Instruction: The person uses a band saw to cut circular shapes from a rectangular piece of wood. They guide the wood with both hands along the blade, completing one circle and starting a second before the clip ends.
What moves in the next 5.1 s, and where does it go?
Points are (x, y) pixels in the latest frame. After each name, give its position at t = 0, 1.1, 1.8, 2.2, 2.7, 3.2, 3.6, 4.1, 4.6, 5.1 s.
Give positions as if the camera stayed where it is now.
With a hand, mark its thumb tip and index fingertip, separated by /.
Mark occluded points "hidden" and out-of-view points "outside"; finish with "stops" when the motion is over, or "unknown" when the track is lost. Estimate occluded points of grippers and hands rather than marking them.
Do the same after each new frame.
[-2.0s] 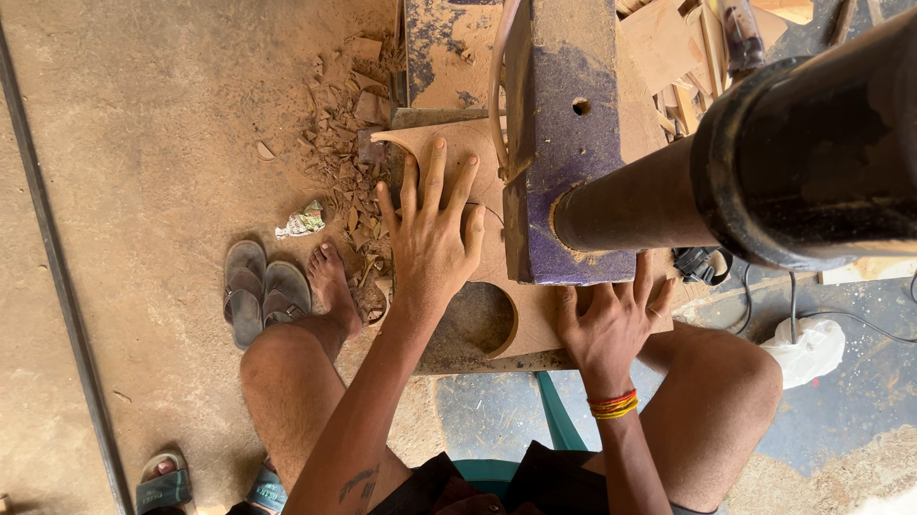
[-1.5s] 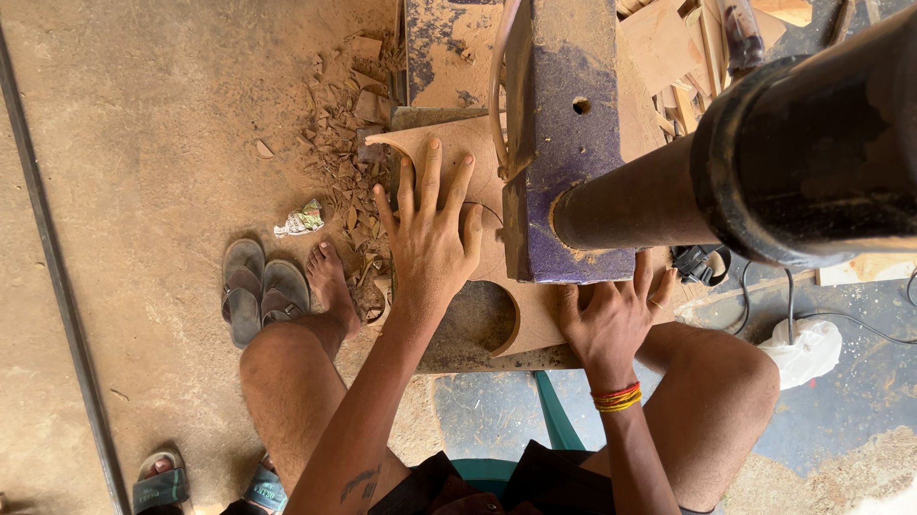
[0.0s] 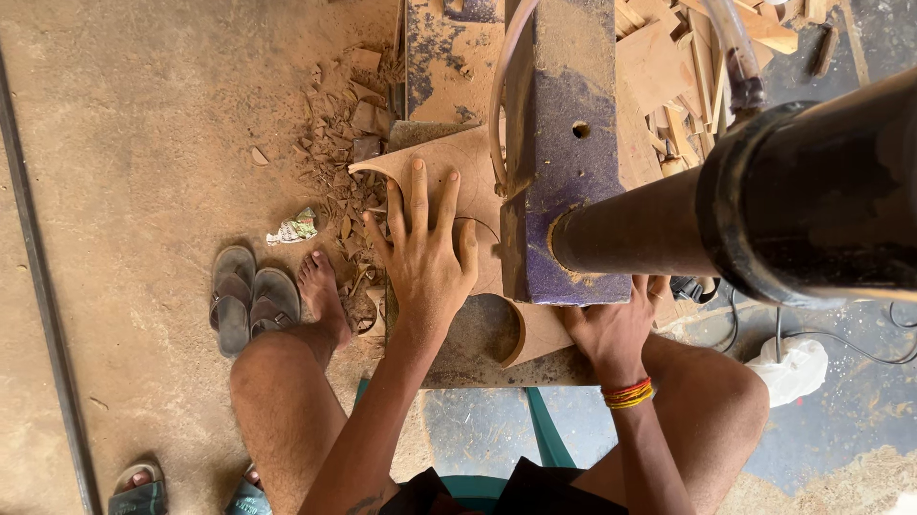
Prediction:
brown wooden board with circular cutouts: (481, 193) (479, 188) (478, 186) (478, 186) (477, 185) (474, 182) (473, 180) (474, 165) (469, 162) (469, 158)
left hand: (469, 223)/(452, 176) (467, 221)/(445, 176) (462, 225)/(441, 179) (462, 224)/(438, 181) (465, 225)/(435, 180) (466, 224)/(431, 183) (467, 227)/(442, 182) (480, 313)/(493, 227) (479, 306)/(489, 223) (483, 304)/(487, 226)
right hand: (558, 287)/(586, 254) (558, 282)/(575, 252) (550, 276)/(572, 243) (554, 275)/(573, 241) (558, 272)/(577, 233) (558, 269)/(580, 226) (570, 263)/(591, 250) (526, 295)/(574, 254) (527, 291)/(568, 255) (530, 291)/(557, 263)

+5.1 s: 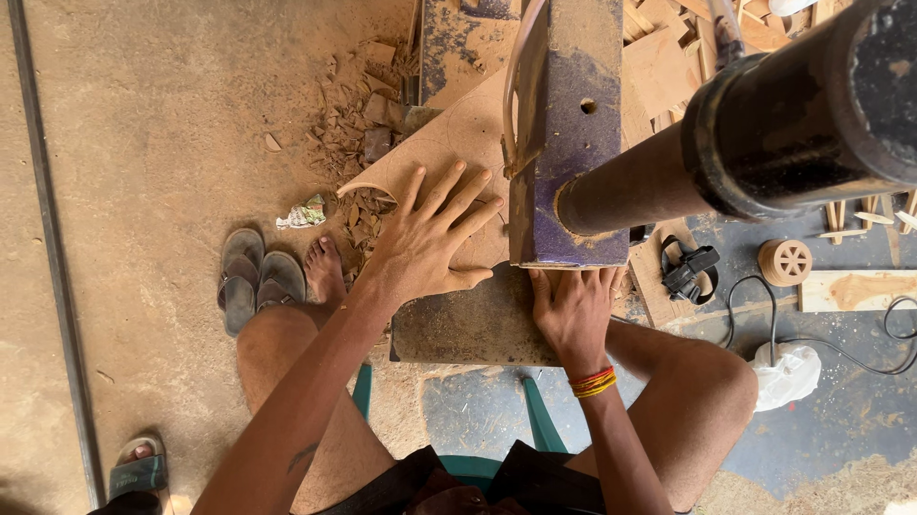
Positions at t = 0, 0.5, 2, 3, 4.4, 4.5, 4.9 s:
left hand: (487, 280)/(494, 205) (493, 279)/(493, 200) (498, 276)/(488, 198) (501, 270)/(484, 194) (500, 267)/(478, 194) stops
right hand: (532, 269)/(559, 245) (542, 266)/(552, 255) (549, 256)/(557, 240) (558, 248)/(553, 228) (555, 242)/(554, 224) (551, 242)/(553, 220) (550, 247)/(554, 214)

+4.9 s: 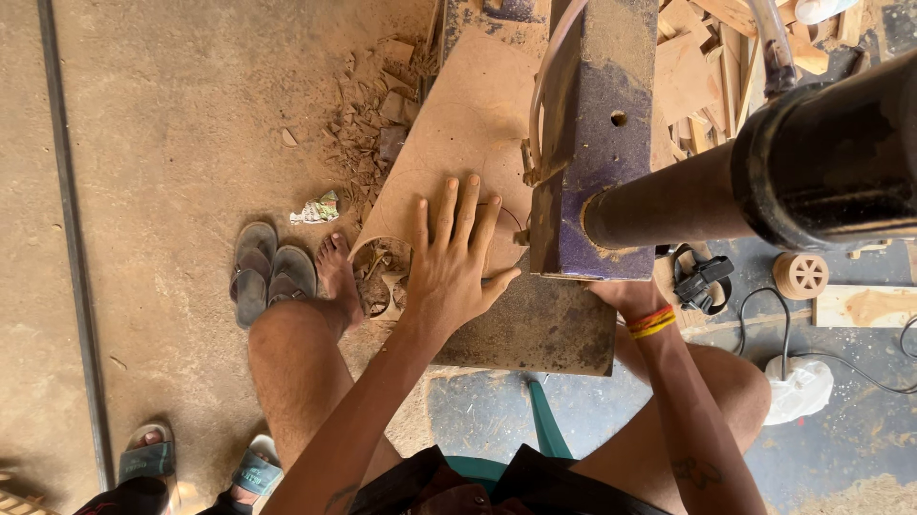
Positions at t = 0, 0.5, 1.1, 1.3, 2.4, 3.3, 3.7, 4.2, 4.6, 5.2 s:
brown wooden board with circular cutouts: (493, 133) (491, 137) (494, 135) (493, 135) (491, 137) (488, 142) (485, 142) (484, 142) (483, 148) (481, 150)
right hand: (566, 254)/(572, 222) (577, 252)/(571, 229) (568, 245)/(568, 226) (568, 244)/(567, 226) (566, 246)/(571, 218) (564, 239)/(571, 206) (559, 233)/(566, 211) (559, 228)/(569, 205) (559, 224)/(571, 200) (559, 221)/(572, 194)

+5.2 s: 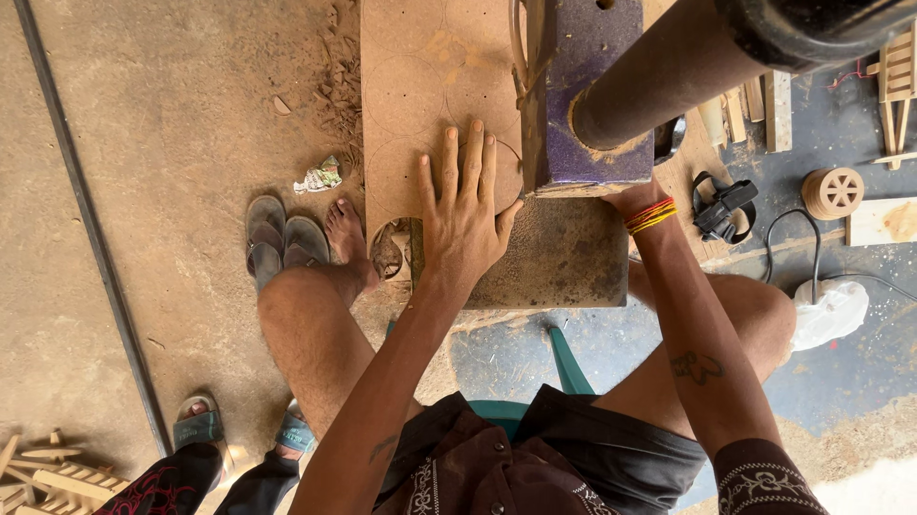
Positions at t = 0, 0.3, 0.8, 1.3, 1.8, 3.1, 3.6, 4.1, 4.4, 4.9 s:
brown wooden board with circular cutouts: (473, 76) (473, 72) (474, 71) (470, 64) (460, 60) (466, 62) (465, 65) (461, 65) (459, 65) (450, 62)
plain round wooden disc: hidden hidden (486, 174) (480, 165) (474, 155) (483, 235) (502, 253) (498, 251) (501, 250) (534, 226)
left hand: (521, 202)/(486, 139) (523, 202)/(487, 138) (526, 206)/(490, 144) (518, 206)/(480, 129) (497, 198)/(472, 124) (496, 278)/(495, 221) (520, 254)/(487, 189) (465, 188)/(440, 137) (462, 185)/(436, 135) (460, 186)/(442, 143)
right hand: (562, 146)/(574, 115) (560, 146)/(574, 115) (562, 139)/(578, 105) (564, 131)/(582, 95) (564, 125)/(585, 89) (568, 122)/(597, 81) (568, 118)/(601, 73) (476, 272)/(543, 234) (474, 279)/(531, 222) (496, 249)/(560, 196)

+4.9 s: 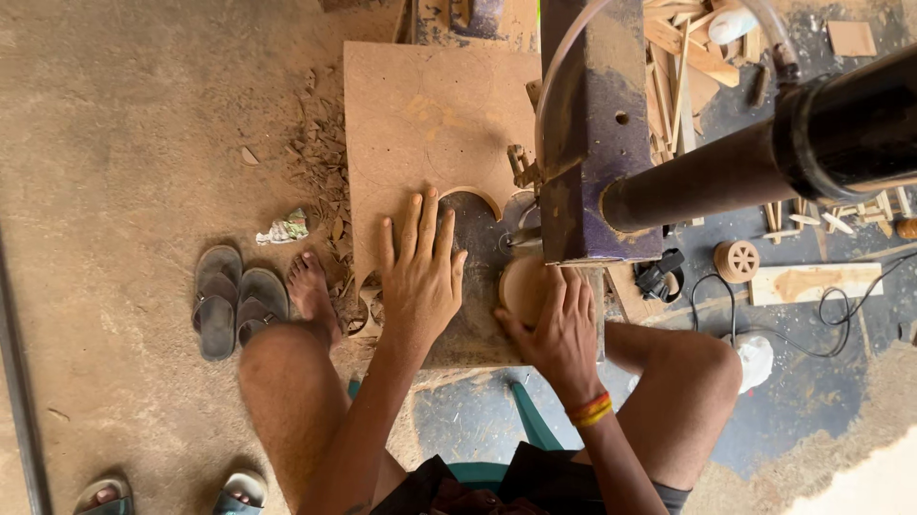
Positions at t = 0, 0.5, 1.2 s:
right hand: (496, 311)/(555, 264) (494, 284)/(557, 250) (493, 283)/(560, 242)

